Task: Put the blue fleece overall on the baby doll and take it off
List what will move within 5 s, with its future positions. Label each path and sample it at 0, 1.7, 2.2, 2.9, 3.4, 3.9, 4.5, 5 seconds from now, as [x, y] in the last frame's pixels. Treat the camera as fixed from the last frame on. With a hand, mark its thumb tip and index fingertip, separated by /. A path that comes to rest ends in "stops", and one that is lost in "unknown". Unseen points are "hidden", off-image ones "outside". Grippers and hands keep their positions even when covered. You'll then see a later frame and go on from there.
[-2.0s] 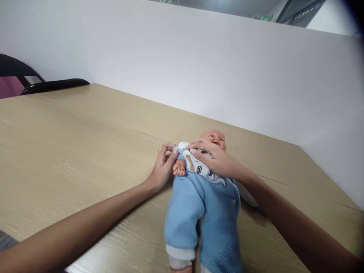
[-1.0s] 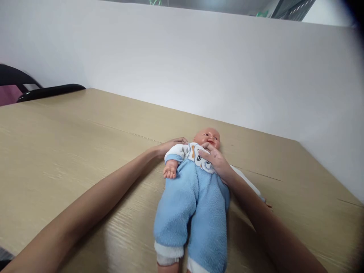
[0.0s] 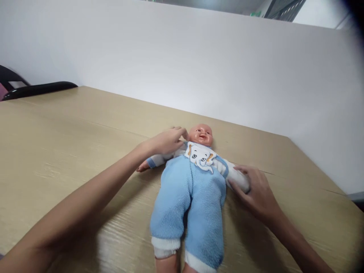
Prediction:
left hand: [183, 143]/[188, 141] [221, 155]/[212, 157] [215, 150]/[215, 146] [213, 152]/[214, 149] [206, 152]/[203, 148] [173, 159]/[168, 166] [173, 154]/[173, 160] [193, 155]/[193, 152]

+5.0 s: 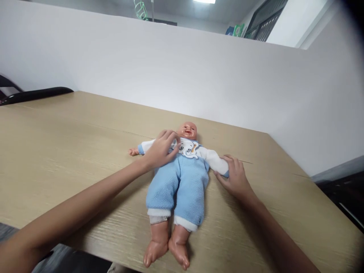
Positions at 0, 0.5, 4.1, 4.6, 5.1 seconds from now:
baby doll: [182, 164] [182, 166] hidden hidden [171, 150]
blue fleece overall: [179, 180] [179, 183] hidden hidden [162, 169]
left hand: [180, 145]/[181, 143] [207, 163]/[211, 151] unknown
right hand: [217, 170]/[219, 159] [219, 169]/[229, 157] [177, 161]/[177, 158] [195, 191]/[197, 194] [202, 191]/[211, 196]

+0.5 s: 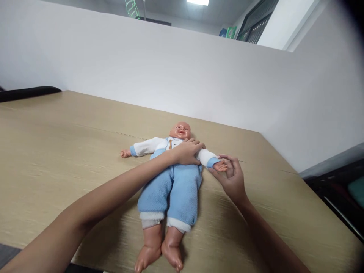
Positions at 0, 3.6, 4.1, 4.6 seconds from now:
baby doll: [175, 167] hidden hidden [164, 150]
blue fleece overall: [172, 184] hidden hidden [154, 171]
right hand: [211, 168]/[221, 157] [170, 161]/[170, 159] [188, 191]/[190, 195] [195, 191]/[204, 196]

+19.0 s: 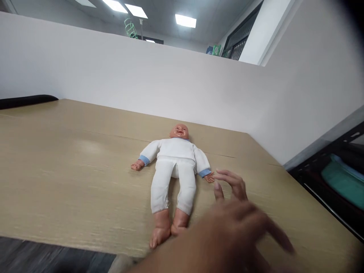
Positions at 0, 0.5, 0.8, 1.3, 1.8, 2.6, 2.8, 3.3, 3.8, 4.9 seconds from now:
blue fleece overall: hidden outside outside outside outside [173, 178] [175, 172] [174, 168] [174, 171] [190, 161]
left hand: [288, 267]/[298, 255] outside outside/[171, 269] outside outside/[189, 244] [187, 153]/[188, 130] [187, 149]/[191, 129] [185, 149]/[192, 140] [184, 162]/[193, 151] [183, 146]/[180, 151]
right hand: [218, 185]/[216, 179] outside unknown

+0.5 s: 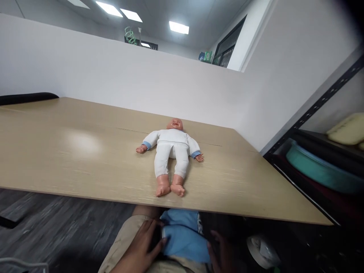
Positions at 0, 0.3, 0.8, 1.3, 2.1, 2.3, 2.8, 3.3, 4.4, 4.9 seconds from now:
blue fleece overall: [183, 235] [183, 235] [187, 241] [187, 196] [173, 144] [173, 143] [173, 143] [172, 145] [184, 135] [186, 133]
left hand: [165, 238]/[165, 228] [172, 244]/[170, 227] outside [187, 175]/[182, 169] [181, 124]/[181, 111] [181, 123]/[184, 112] [179, 125]/[184, 121] [179, 133]/[185, 129] [178, 122]/[176, 126] [175, 128]/[168, 127]

